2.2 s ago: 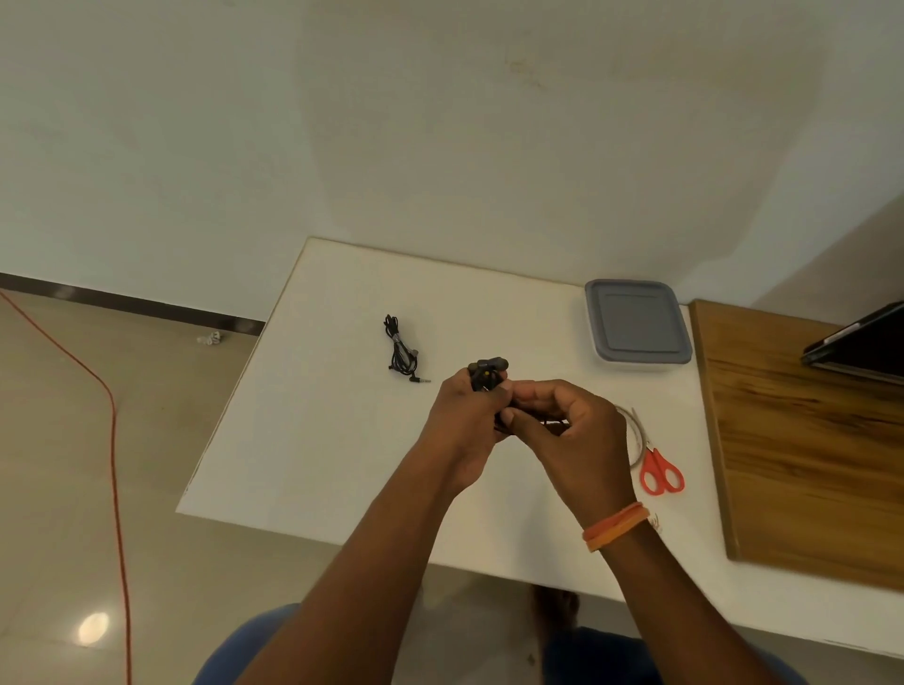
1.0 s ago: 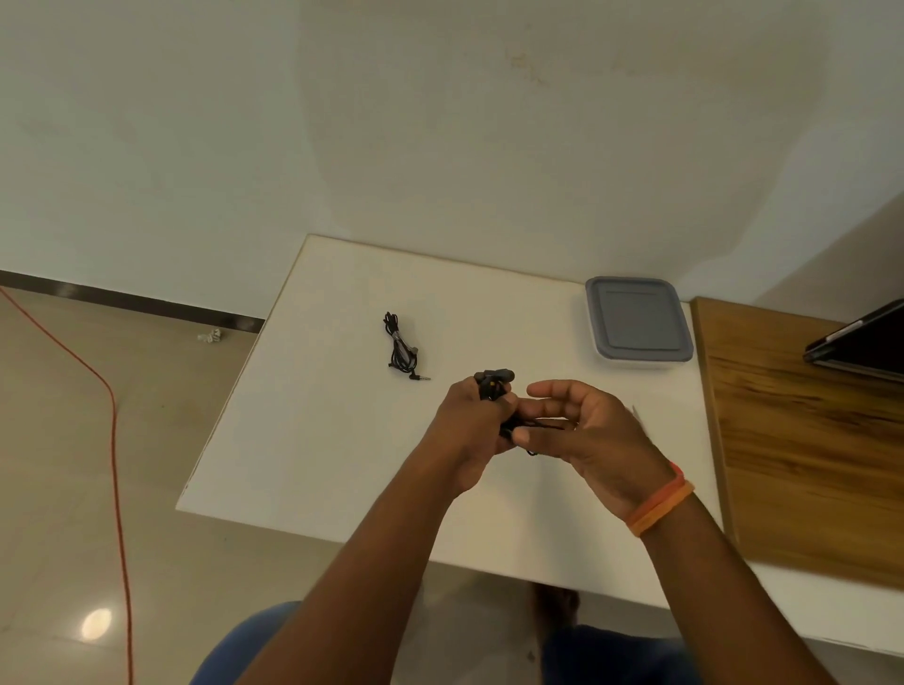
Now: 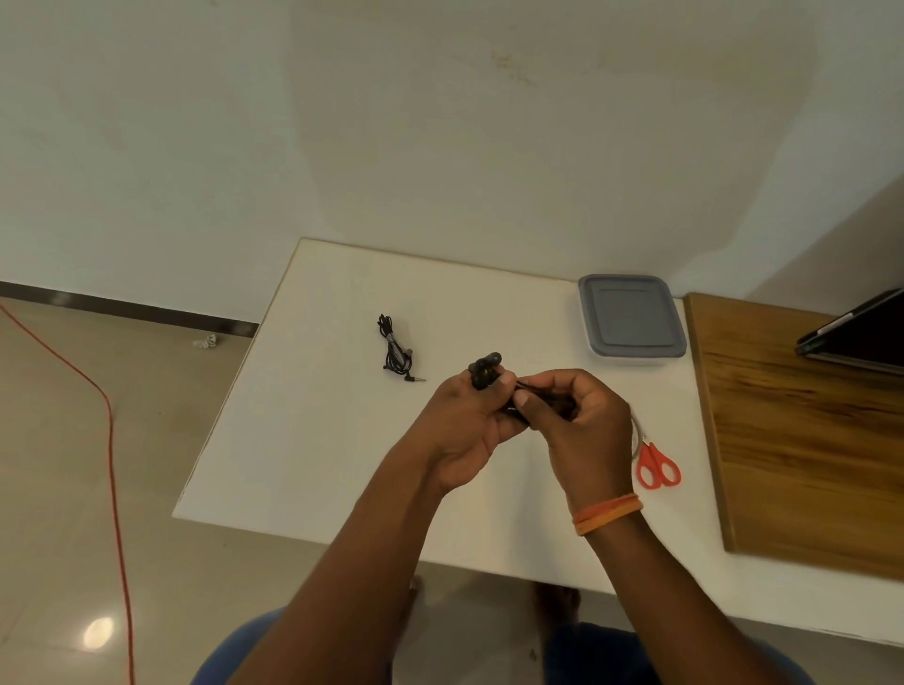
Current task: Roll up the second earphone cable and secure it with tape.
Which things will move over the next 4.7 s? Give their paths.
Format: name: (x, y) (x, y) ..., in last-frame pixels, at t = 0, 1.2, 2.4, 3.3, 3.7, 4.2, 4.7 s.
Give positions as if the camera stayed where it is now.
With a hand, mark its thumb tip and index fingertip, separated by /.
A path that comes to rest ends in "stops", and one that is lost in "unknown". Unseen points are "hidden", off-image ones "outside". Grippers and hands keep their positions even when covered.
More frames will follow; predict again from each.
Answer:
black earphone bundle: (514, 395) (498, 406) (502, 411) (502, 403) (530, 383) (532, 381) (529, 395)
left hand: (513, 378)/(526, 380) (501, 395)/(507, 392) (501, 400)/(506, 402) (502, 389)/(511, 394) (536, 400)/(542, 405) (541, 411)/(538, 396) (520, 423)/(525, 408)
right hand: (521, 392)/(528, 380) (496, 414)/(510, 361) (503, 424)/(495, 409) (503, 413)/(496, 417) (533, 384)/(528, 372) (535, 382)/(532, 368) (536, 399)/(529, 381)

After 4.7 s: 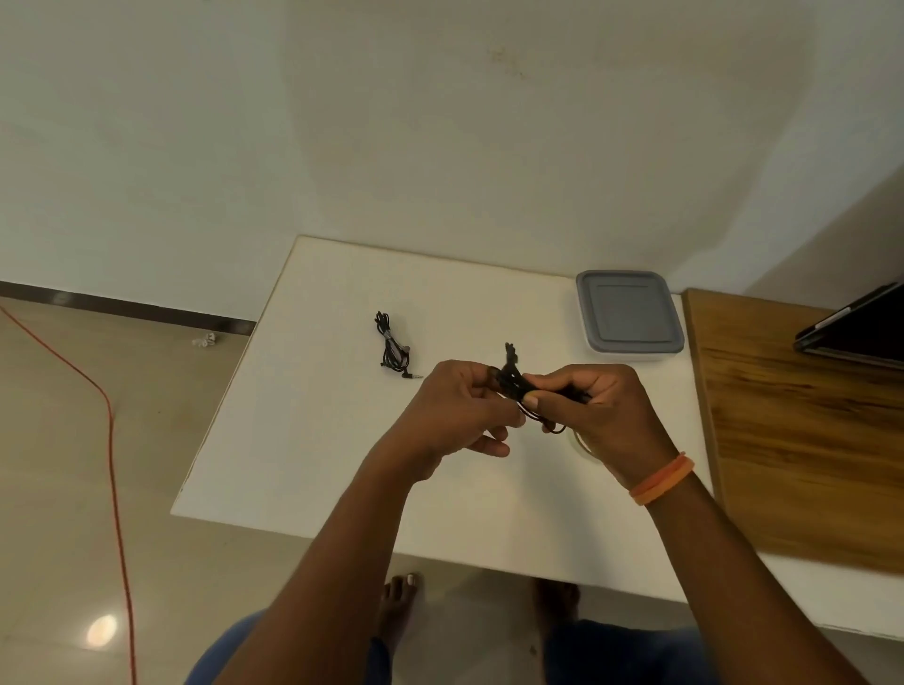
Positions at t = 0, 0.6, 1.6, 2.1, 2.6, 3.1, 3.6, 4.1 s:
black earphone bundle: (525, 391) (506, 393) (508, 393) (508, 389) (517, 377) (502, 385) (501, 380) (515, 370)
left hand: (516, 419)/(521, 405) (505, 419)/(506, 412) (506, 417)/(498, 414) (505, 410)/(507, 401) (537, 389)/(511, 358) (498, 374)/(505, 372) (492, 363)/(496, 366) (515, 382)/(500, 367)
right hand: (532, 396)/(525, 377) (514, 390)/(514, 401) (514, 395)/(503, 396) (521, 394)/(502, 375) (529, 380)/(515, 357) (514, 394)/(499, 382) (515, 389)/(503, 363) (530, 370)/(525, 349)

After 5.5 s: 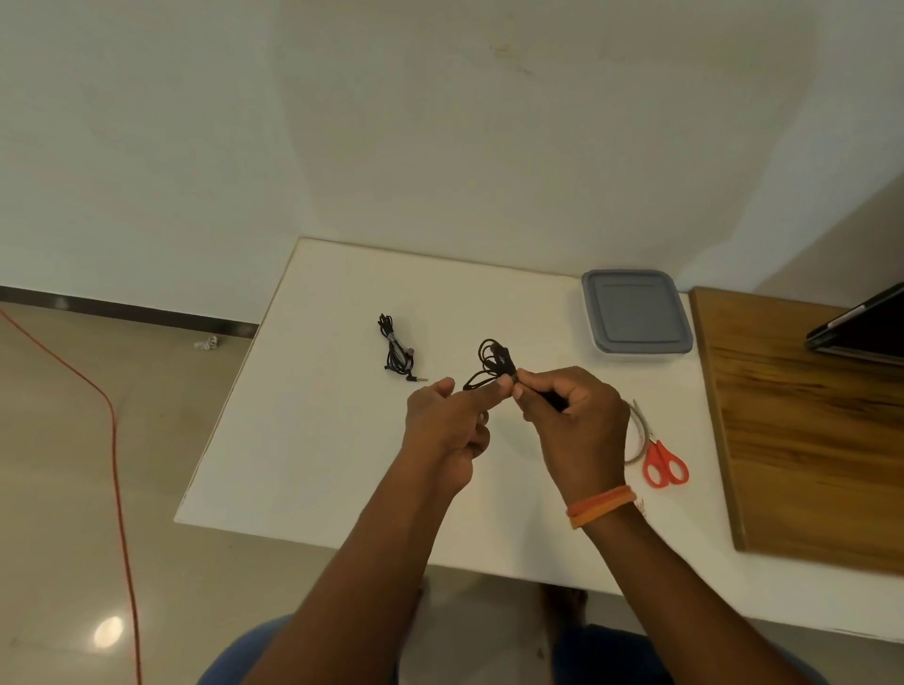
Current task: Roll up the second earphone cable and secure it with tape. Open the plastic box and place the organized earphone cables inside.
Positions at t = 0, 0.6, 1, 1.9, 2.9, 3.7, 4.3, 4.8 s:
black earphone bundle: (511, 376) (487, 368) (501, 374) (500, 353) (460, 345) stops
gray square lid: (637, 311) (637, 311) (637, 311) (637, 311) (622, 307) (524, 431) (499, 457) (509, 464)
clear plastic box: (634, 323) (634, 323) (634, 323) (634, 323) (618, 319) (524, 440) (499, 464) (508, 471)
left hand: (513, 387)/(460, 375) (491, 379)/(476, 380) (496, 380)/(447, 375) (453, 382)/(428, 356) (487, 391)/(495, 381) (479, 441)/(468, 410) (505, 487)/(477, 377) (521, 535)/(516, 396)
right hand: (519, 380)/(519, 368) (492, 401)/(484, 397) (520, 368)/(514, 356) (500, 359)/(506, 354) (605, 361)/(616, 334) (514, 443)/(523, 427) (527, 439)/(549, 403) (528, 435)/(550, 404)

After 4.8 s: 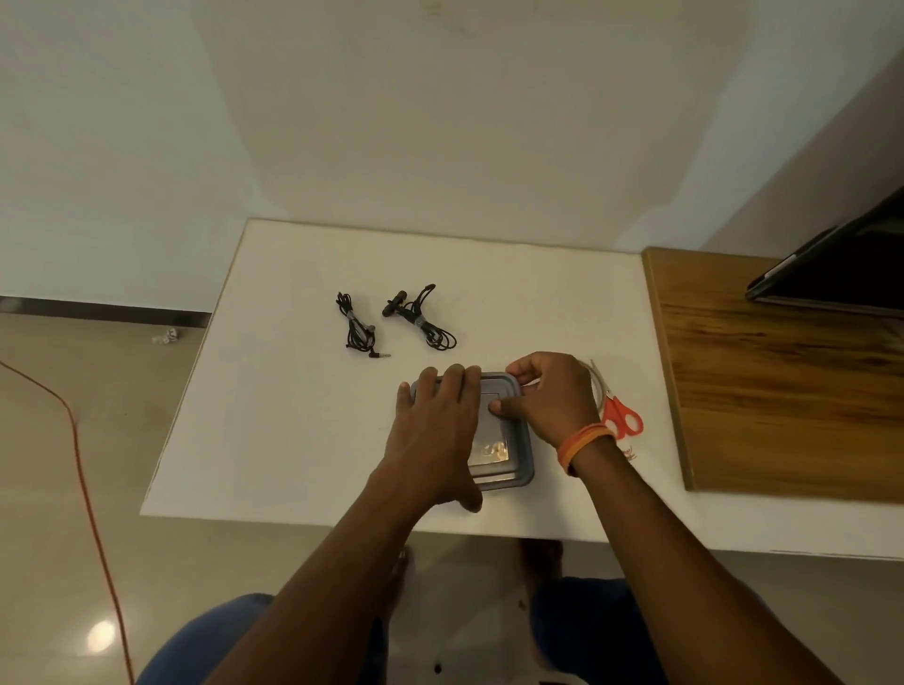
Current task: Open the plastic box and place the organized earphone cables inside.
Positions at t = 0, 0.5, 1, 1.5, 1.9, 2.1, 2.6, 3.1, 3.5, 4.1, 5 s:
black earphone bundle: (421, 319) (421, 319) (421, 319) (421, 319) (421, 319) (421, 319) (421, 319) (421, 319) (421, 319) (417, 311) (460, 411)
gray square lid: (472, 429) (471, 426) (471, 426) (470, 426) (471, 422) (466, 419) (387, 382) (353, 429) (361, 428) stops
clear plastic box: (472, 436) (471, 433) (475, 433) (476, 435) (477, 432) (477, 433) (484, 423) (476, 415) stops
left hand: (488, 495)/(476, 365) (480, 490)/(479, 360) (523, 466)/(494, 412) (485, 509)/(470, 463) (483, 470)/(472, 429) (490, 458)/(492, 404) (357, 390)/(374, 403) (316, 476)/(315, 469) (343, 430)/(333, 402) (423, 379)/(418, 395) (428, 387)/(420, 400)
right hand: (490, 401)/(510, 370) (514, 394)/(522, 373) (512, 403)/(510, 380) (531, 405)/(515, 399) (525, 426)/(514, 398) (524, 419)/(508, 416) (539, 424)/(525, 434) (542, 421)/(539, 433) (533, 376)/(543, 374) (417, 314)/(433, 317) (443, 416)/(468, 437)

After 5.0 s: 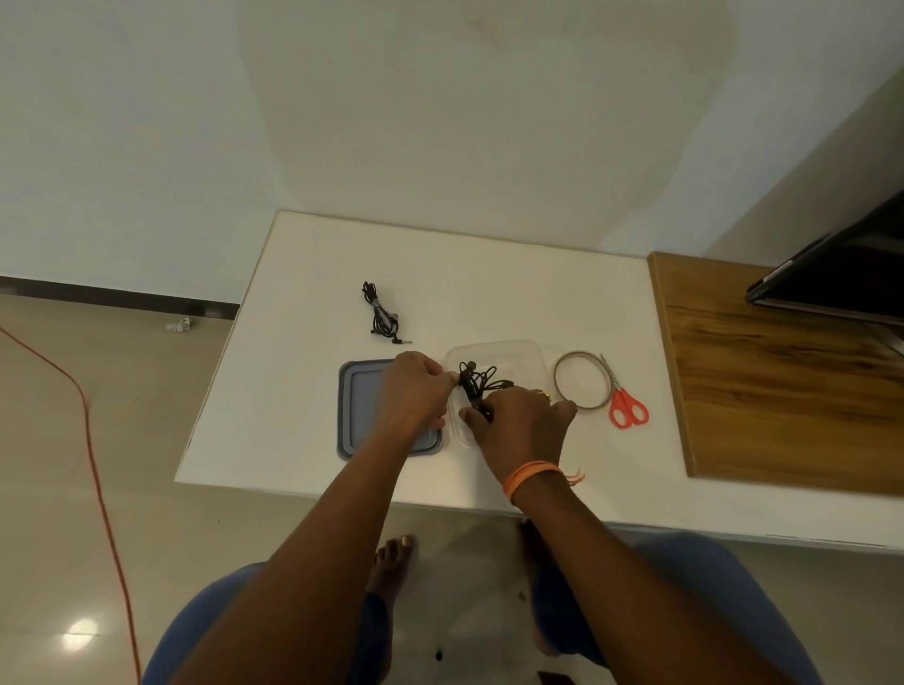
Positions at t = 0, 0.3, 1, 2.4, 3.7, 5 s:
black earphone bundle: (380, 314) (380, 314) (380, 314) (531, 394) (521, 402) hidden
gray square lid: (388, 407) (388, 407) (388, 407) (388, 407) (394, 382) (511, 382)
clear plastic box: (497, 393) (497, 393) (497, 393) (497, 393) (497, 393) (515, 404)
left hand: (452, 371)/(444, 384) (452, 371)/(441, 390) (454, 372)/(439, 389) (453, 382)/(441, 383) (362, 341)/(355, 340) (487, 415)/(470, 399)
right hand: (465, 399)/(487, 419) (468, 417)/(503, 433) (501, 381)/(503, 369) (522, 390)/(534, 392) (531, 359)/(534, 367) (563, 396)/(569, 391)

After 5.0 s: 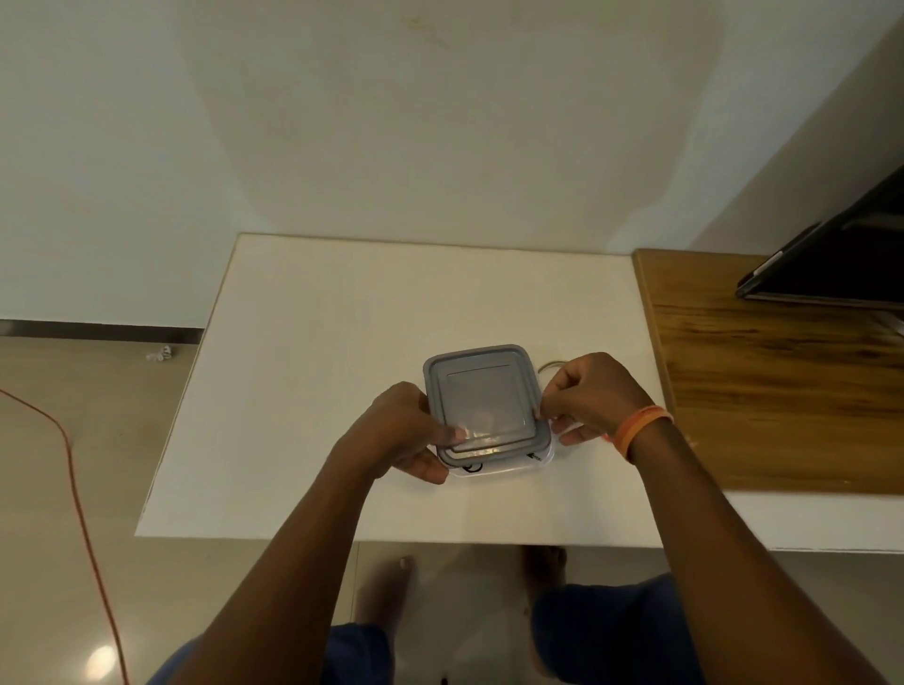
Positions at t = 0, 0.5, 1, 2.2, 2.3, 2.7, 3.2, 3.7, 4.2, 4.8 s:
gray square lid: (486, 404) (469, 382) (471, 391) (476, 417) (481, 429) (483, 430) (453, 400) (444, 393) (470, 351) (468, 351)
clear plastic box: (492, 427) (474, 400) (473, 403) (476, 428) (482, 438) (482, 439) (451, 412) (442, 404) (468, 363) (467, 362)
left hand: (462, 442)/(443, 425) (430, 383)/(427, 381) (415, 406)/(424, 393) (434, 417)/(428, 377) (425, 400)/(426, 391) (425, 403)/(418, 404) (394, 374)/(397, 373) (382, 362)/(391, 372) (449, 393)/(434, 413) (437, 377)/(428, 412)
right hand: (544, 413)/(550, 407) (524, 384)/(525, 362) (527, 388)/(533, 399) (508, 367)/(509, 368) (507, 372)/(510, 372) (506, 372)/(510, 368) (488, 393)/(502, 391) (487, 418)/(499, 420) (506, 384)/(518, 392) (505, 385)/(518, 395)

